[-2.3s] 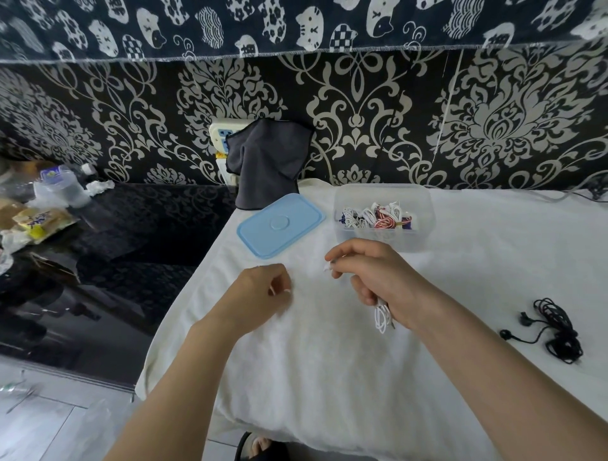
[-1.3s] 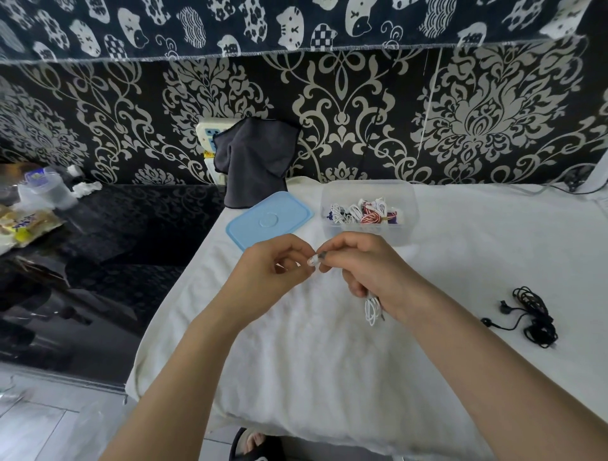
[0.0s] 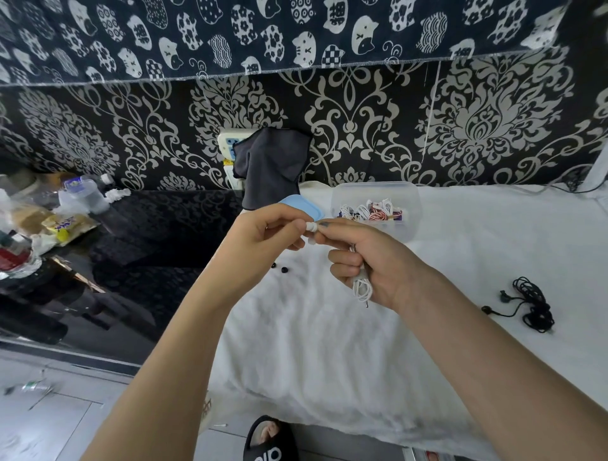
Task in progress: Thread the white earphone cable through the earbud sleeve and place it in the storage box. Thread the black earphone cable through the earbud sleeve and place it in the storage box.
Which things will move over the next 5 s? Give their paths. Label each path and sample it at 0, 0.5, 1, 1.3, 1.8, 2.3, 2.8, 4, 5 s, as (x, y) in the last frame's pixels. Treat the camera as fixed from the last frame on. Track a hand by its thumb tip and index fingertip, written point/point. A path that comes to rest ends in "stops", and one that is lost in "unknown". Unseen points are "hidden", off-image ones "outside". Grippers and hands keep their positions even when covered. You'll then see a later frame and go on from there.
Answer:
white earphones: (362, 283) (360, 283) (370, 281) (372, 281) (372, 281) (374, 280) (376, 260) (394, 202) (394, 202)
white earbud sleeve: (311, 227) (312, 223) (323, 219) (324, 217) (325, 216) (328, 217) (345, 209) hidden hidden
black earphones: (533, 305) (533, 305) (533, 305) (533, 305) (533, 305) (533, 305) (533, 305) (532, 324) (389, 282)
left hand: (299, 224)/(311, 225) (303, 222)/(317, 231) (315, 214)/(327, 225) (320, 214)/(327, 221) (321, 209)/(328, 219) (316, 202)/(333, 219) (324, 213)/(333, 221) (405, 298)/(404, 272) (359, 259)/(367, 268)
right hand: (319, 231)/(315, 229) (319, 229)/(320, 228) (328, 223)/(330, 225) (328, 221)/(330, 224) (331, 220)/(331, 223) (334, 220)/(335, 222) (350, 212)/(348, 211) (487, 308)/(493, 273) (375, 266)/(374, 254)

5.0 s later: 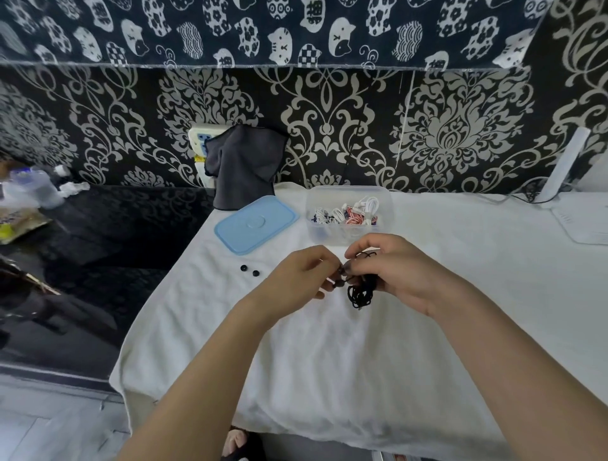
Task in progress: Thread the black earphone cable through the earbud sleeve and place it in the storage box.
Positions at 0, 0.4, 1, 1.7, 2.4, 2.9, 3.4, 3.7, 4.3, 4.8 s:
black earphones: (360, 288) (316, 273) (296, 272) (295, 246) (306, 245) (317, 246) (313, 240) (312, 238) (313, 233) (306, 222)
black earbud sleeve: (256, 273) (256, 273) (256, 273) (259, 272) (280, 259) (298, 247) (298, 241) (299, 240) (302, 234) (298, 227)
left hand: (331, 264)/(338, 273) (301, 253)/(304, 263) (238, 275)/(253, 268) (252, 271)/(257, 270) (271, 276)/(277, 274) (292, 254)/(295, 249) (295, 249)/(296, 242) (296, 250)/(297, 240) (296, 242)/(301, 235) (295, 231)/(299, 230)
right hand: (347, 270)/(346, 258) (315, 257)/(313, 259) (299, 261)/(288, 259) (299, 244)/(291, 242) (303, 248)/(298, 245) (312, 247)/(307, 245) (311, 244)/(306, 241) (310, 241)/(308, 241) (308, 237)/(305, 235) (304, 231)/(306, 229)

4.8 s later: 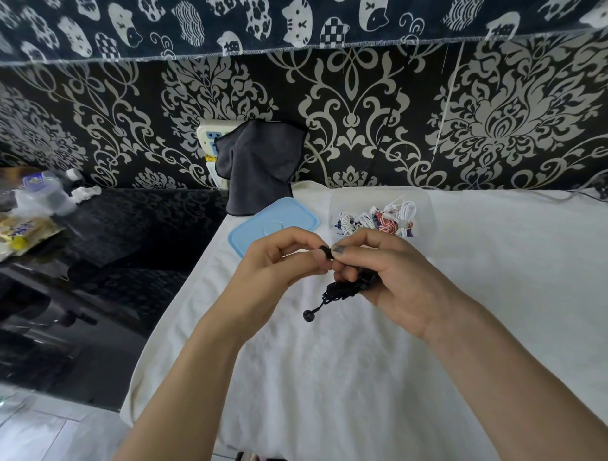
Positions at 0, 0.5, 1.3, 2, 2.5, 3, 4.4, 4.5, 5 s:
black earphones: (348, 286) (349, 288) (344, 288) (339, 288) (333, 286) (334, 287) (345, 288) (344, 287) (337, 294)
left hand: (321, 255)/(325, 253) (318, 256)/(322, 253) (320, 251)/(317, 254) (323, 251)/(318, 252) (315, 234)/(315, 248) (318, 247)/(317, 252) (327, 256)/(322, 242) (327, 254)/(325, 234) (314, 253)/(316, 254)
right hand: (332, 255)/(335, 254) (331, 255)/(335, 256) (331, 250)/(337, 254) (333, 243)/(337, 248) (328, 241)/(332, 247) (328, 244)/(323, 246) (339, 241)/(330, 235) (336, 242)/(327, 234) (325, 254)/(314, 249)

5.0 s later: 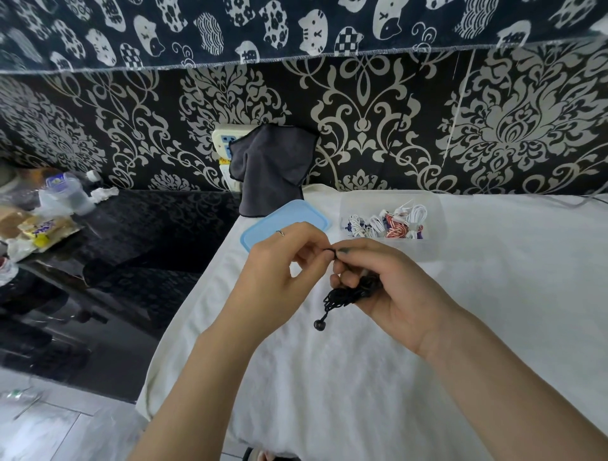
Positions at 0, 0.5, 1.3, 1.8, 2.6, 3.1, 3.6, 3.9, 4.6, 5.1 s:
black earphones: (349, 293) (346, 291) (350, 287) (348, 290) (329, 307) (338, 306) (348, 299) stops
black earbud sleeve: (332, 252) (332, 251) (334, 250) hidden hidden hidden (332, 280) (335, 273) (332, 275) (329, 276)
black earbud sleeve: hidden hidden hidden hidden hidden (273, 285) (315, 263) (318, 261) (316, 260) (322, 258)
left hand: (326, 253)/(328, 253) (316, 249)/(324, 259) (313, 268)/(328, 281) (310, 285)/(323, 291) (300, 278)/(297, 266) (268, 289)/(275, 285) (310, 268)/(308, 268) (313, 272)/(315, 264) (309, 270)/(318, 262) (319, 265)/(323, 261)
right hand: (337, 254)/(327, 249) (336, 259)/(332, 255) (343, 254)/(339, 247) (338, 258)/(329, 255) (306, 269)/(302, 272) (315, 270)/(313, 275) (327, 259)/(323, 265) (333, 255)/(328, 255) (327, 258)/(323, 258) (331, 256)/(329, 261)

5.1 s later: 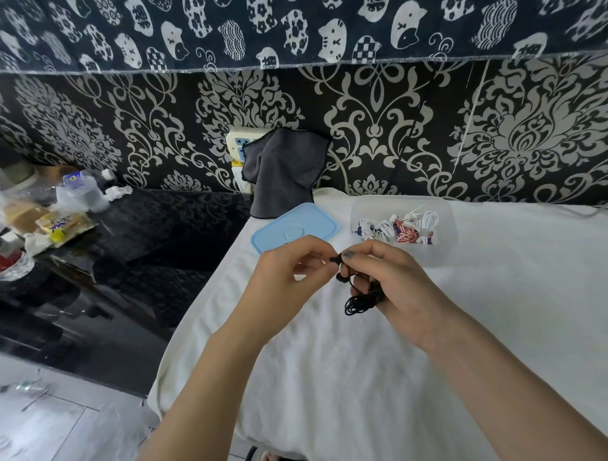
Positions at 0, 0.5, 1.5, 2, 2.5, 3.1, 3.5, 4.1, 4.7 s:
black earphones: (363, 300) (366, 298) (366, 305) (366, 303) (370, 300) (370, 300) (373, 301) (371, 300) (408, 242)
black earbud sleeve: (334, 259) (338, 254) (345, 256) (349, 252) (356, 248) (363, 247) (364, 245) (365, 244) hidden
left hand: (331, 266)/(336, 263) (334, 263)/(336, 254) (337, 257)/(342, 253) (341, 255)/(336, 249) (347, 254)/(348, 251) (356, 252)/(355, 250) (361, 253)/(359, 249) (364, 252)/(366, 245) (364, 205)/(362, 207)
right hand: (343, 258)/(342, 263) (346, 256)/(345, 253) (347, 254)/(348, 257) (348, 251)/(342, 254) (354, 244)/(352, 246) (361, 244)/(362, 248) (365, 241)/(356, 239) (367, 243)/(342, 237) (404, 230)/(403, 221)

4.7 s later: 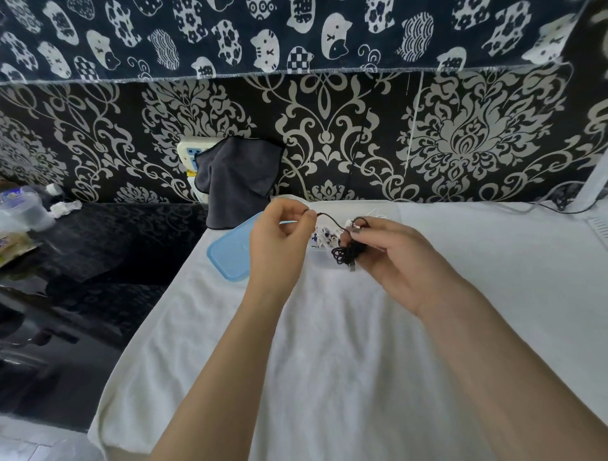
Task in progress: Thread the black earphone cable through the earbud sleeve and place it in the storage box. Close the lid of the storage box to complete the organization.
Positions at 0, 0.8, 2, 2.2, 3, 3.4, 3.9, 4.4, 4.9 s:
black earphones: (348, 250) (384, 221) (366, 229) (359, 231) (392, 237) (392, 237) hidden hidden hidden
blue plastic lid: (240, 248) (240, 248) (240, 248) (240, 248) (261, 267) (257, 269) (318, 250) (369, 212) (361, 216)
left hand: (311, 214)/(309, 216) (354, 239)/(355, 223) (295, 266)/(279, 242) (292, 274)/(265, 243) (265, 289)/(260, 280) (238, 225)/(235, 235) (249, 203)/(246, 220) (306, 217)/(313, 209) (318, 231)/(311, 211)
right hand: (349, 237)/(349, 228) (388, 222)/(386, 196) (359, 229)/(367, 213) (360, 233)/(365, 230) (332, 250)/(339, 228) (334, 225)/(327, 211) (358, 224)/(366, 211) (403, 213)/(402, 196) (384, 218)/(389, 208)

